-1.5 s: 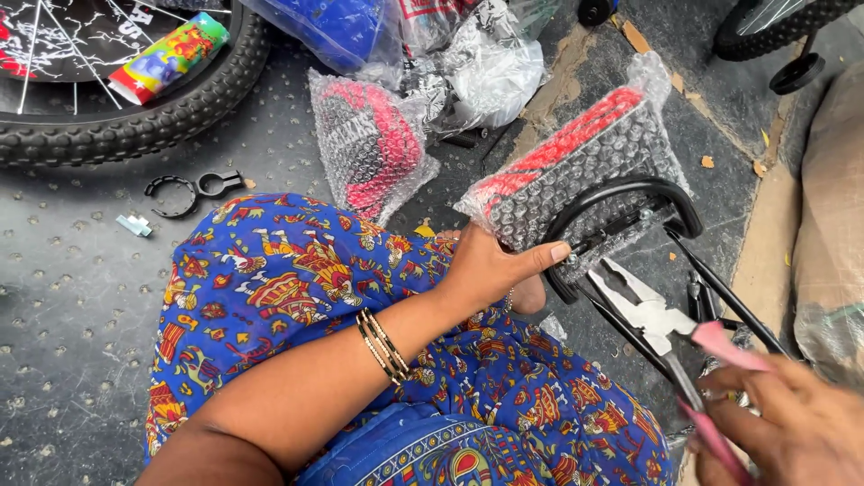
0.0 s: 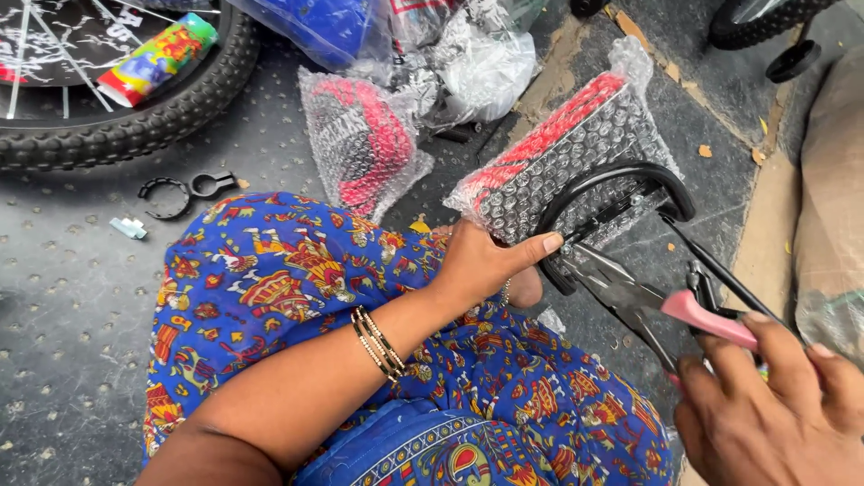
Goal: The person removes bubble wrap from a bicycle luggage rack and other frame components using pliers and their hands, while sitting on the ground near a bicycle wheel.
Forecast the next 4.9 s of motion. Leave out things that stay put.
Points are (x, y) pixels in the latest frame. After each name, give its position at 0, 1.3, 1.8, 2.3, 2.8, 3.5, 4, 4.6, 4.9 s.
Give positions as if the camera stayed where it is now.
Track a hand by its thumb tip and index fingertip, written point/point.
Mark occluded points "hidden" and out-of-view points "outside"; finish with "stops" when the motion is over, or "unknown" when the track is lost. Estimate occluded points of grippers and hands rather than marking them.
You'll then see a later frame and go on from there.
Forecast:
pink-handled pliers: (655, 308) (659, 330) (627, 323) (579, 185) (635, 255) (640, 284) (636, 275) (621, 324) (635, 290)
black bicycle rack with bubble-wrapped seat pad: (587, 200) (564, 211) (519, 241) (522, 262) (538, 231) (551, 229) stops
left hand: (557, 242)/(543, 190) (530, 256)/(523, 215) (476, 279)/(460, 246) (452, 298)/(436, 268) (519, 260)/(463, 194) (522, 257)/(471, 184) (525, 254)/(471, 183) stops
right hand: (690, 389)/(697, 356) (665, 416)/(672, 390) (621, 383)/(608, 360) (554, 252)/(549, 236) (616, 316)/(620, 289) (664, 349)/(673, 326) (671, 340)/(686, 320) (619, 409)/(622, 378) (646, 363)/(655, 335)

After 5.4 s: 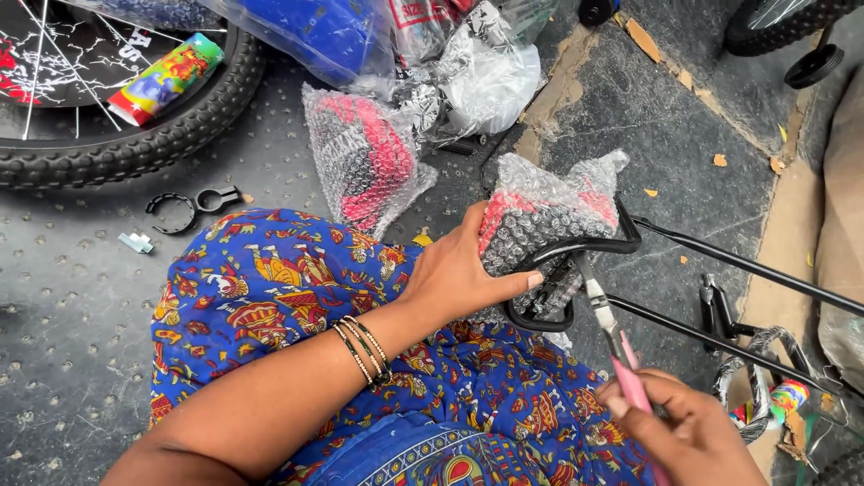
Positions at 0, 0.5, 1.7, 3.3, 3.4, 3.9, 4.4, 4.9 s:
pink-handled pliers: (616, 343) (515, 394) (503, 380) (503, 380) (503, 380) (491, 384) (661, 407) (635, 353)
black bicycle rack with bubble-wrapped seat pad: (556, 247) (544, 230) (544, 226) (544, 234) (539, 221) (553, 234) (553, 247) (552, 247)
left hand: (534, 279)/(485, 200) (525, 257)/(473, 186) (522, 262)/(466, 197) (517, 261)/(461, 194) (519, 251)/(461, 194) (524, 263)/(477, 195) (523, 277)/(483, 201) (525, 279)/(485, 197)
right hand: (624, 410)/(619, 390) (535, 449)/(534, 430) (557, 243)/(565, 239) (554, 254)/(584, 242) (553, 308)/(573, 288) (506, 422)/(507, 417) outside (635, 428)/(644, 398)

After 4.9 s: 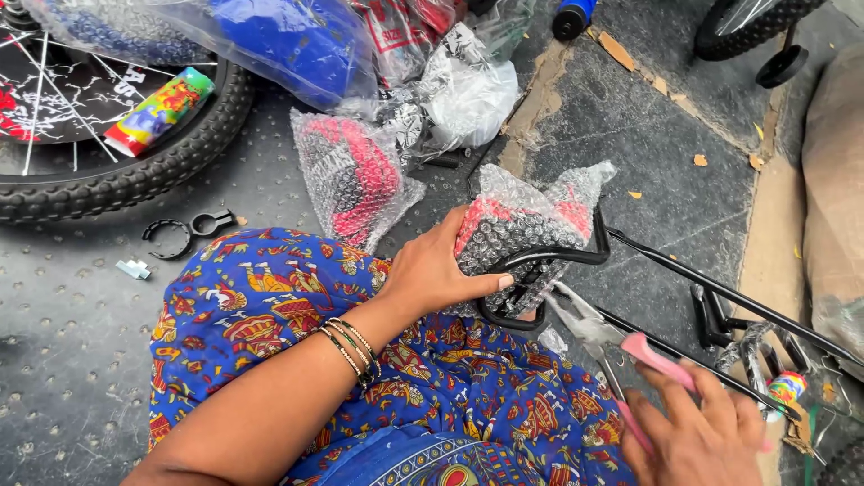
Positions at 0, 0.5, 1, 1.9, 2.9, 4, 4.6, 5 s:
pink-handled pliers: (616, 348) (609, 320) (598, 323) (617, 338) (594, 327) (614, 320) (606, 323) (601, 355)
left hand: (508, 282)/(468, 207) (510, 283)/(471, 209) (514, 283)/(472, 209) (518, 282)/(476, 207) (516, 285)/(481, 203) (520, 284)/(480, 202) (518, 284)/(480, 200) (514, 291)/(487, 214)
right hand: (623, 424)/(630, 394) (649, 381)/(655, 351) (615, 411)/(628, 374) (635, 426)/(645, 390) (595, 422)/(603, 395) (638, 407)/(651, 385) (613, 413)/(631, 388) (627, 413)/(616, 405)

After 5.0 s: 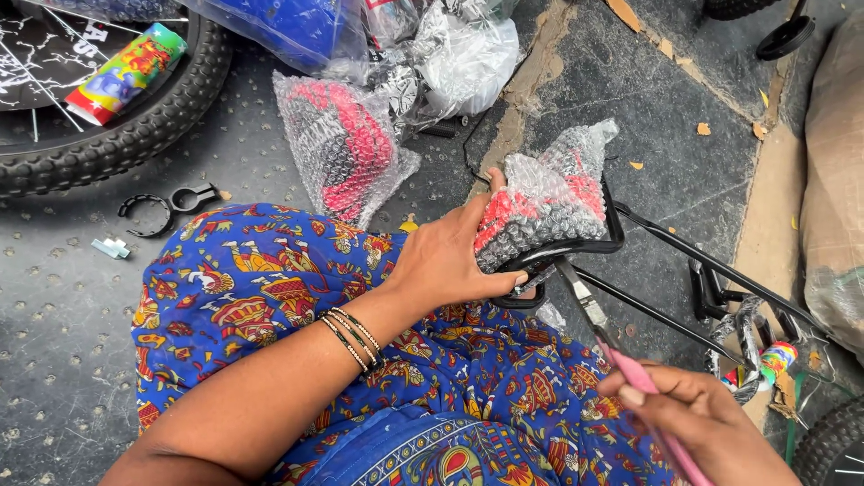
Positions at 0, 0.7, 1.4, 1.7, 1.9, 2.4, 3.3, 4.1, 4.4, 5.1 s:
pink-handled pliers: (607, 344) (613, 313) (591, 325) (618, 312) (619, 307) (617, 307) (616, 334) (625, 321) (594, 322) (632, 321)
left hand: (517, 279)/(489, 196) (517, 273)/(482, 182) (517, 264)/(474, 184) (517, 266)/(475, 183) (515, 265)/(473, 183) (518, 265)/(477, 183) (519, 273)/(486, 169) stops
right hand: (631, 400)/(618, 391) (622, 400)/(636, 370) (585, 409)/(577, 384) (628, 393)/(638, 368) (633, 384)/(644, 360) (629, 384)/(644, 358) (607, 415)/(608, 394) (648, 386)/(660, 369) (583, 406)/(593, 387) (642, 395)/(656, 372)

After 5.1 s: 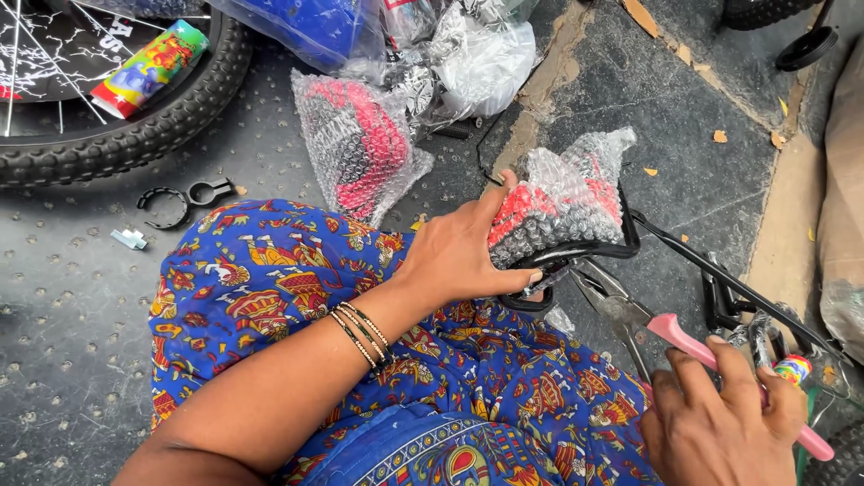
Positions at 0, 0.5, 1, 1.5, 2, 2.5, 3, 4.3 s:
pink-handled pliers: (644, 327) (653, 324) (636, 329) (613, 322) (632, 445) (646, 378) (594, 278) (617, 322)
black bicycle rack with bubble-wrapped seat pad: (562, 235) (562, 234) (559, 238) (559, 224) (555, 249) (510, 192) (523, 178) (546, 173)
left hand: (533, 278)/(504, 167) (535, 278)/(500, 170) (532, 281)/(500, 169) (530, 267)/(489, 181) (502, 224)/(488, 166) (433, 119)/(437, 97) (374, 47)/(451, 86) (538, 264)/(501, 199)
right hand: (653, 402)/(667, 379) (687, 387)/(693, 371) (663, 397)/(678, 395) (603, 408)/(612, 379) outside (635, 422)/(624, 406) (569, 310)/(569, 295) (630, 389)/(632, 352)

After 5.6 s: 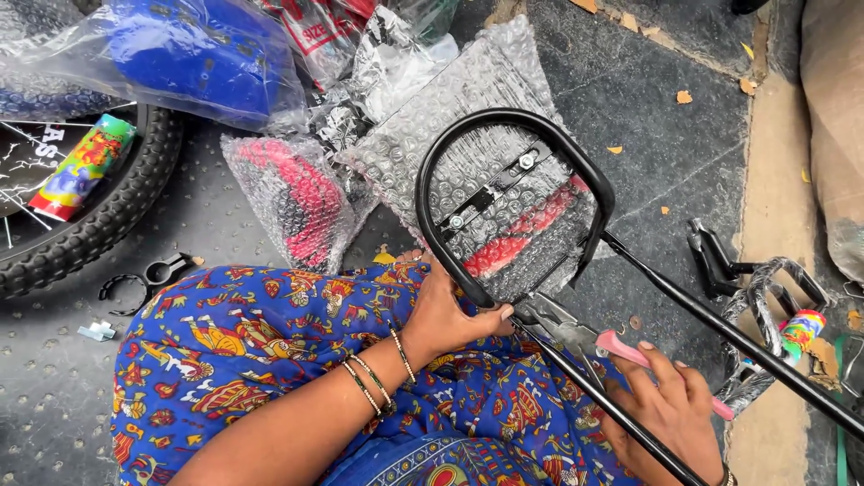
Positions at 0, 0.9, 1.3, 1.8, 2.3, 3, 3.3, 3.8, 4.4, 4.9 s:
pink-handled pliers: (594, 346) (573, 362) (589, 337) (572, 353) (595, 357) (587, 339) (575, 350) (589, 355) (585, 343) (560, 356)
black bicycle rack with bubble-wrapped seat pad: (510, 207) (500, 198) (505, 199) (512, 197) (499, 195) (506, 195) (513, 195) (509, 191) (512, 198) (506, 189)
left hand: (509, 311)/(473, 241) (502, 301)/(457, 227) (501, 304)/(462, 228) (503, 304)/(462, 224) (500, 299)/(459, 219) (504, 301)/(456, 218) (504, 302)/(457, 215) (503, 300)/(457, 211) (503, 304)/(463, 221) (501, 295)/(455, 216)
right hand: (606, 414)/(608, 381) (585, 434)/(579, 390) (626, 399)/(615, 362) (578, 424)/(569, 411) (601, 418)/(605, 381) (611, 400)/(612, 368) (578, 413)/(587, 380) (587, 412)/(589, 373) (616, 398)/(613, 363) (563, 417)/(568, 367)

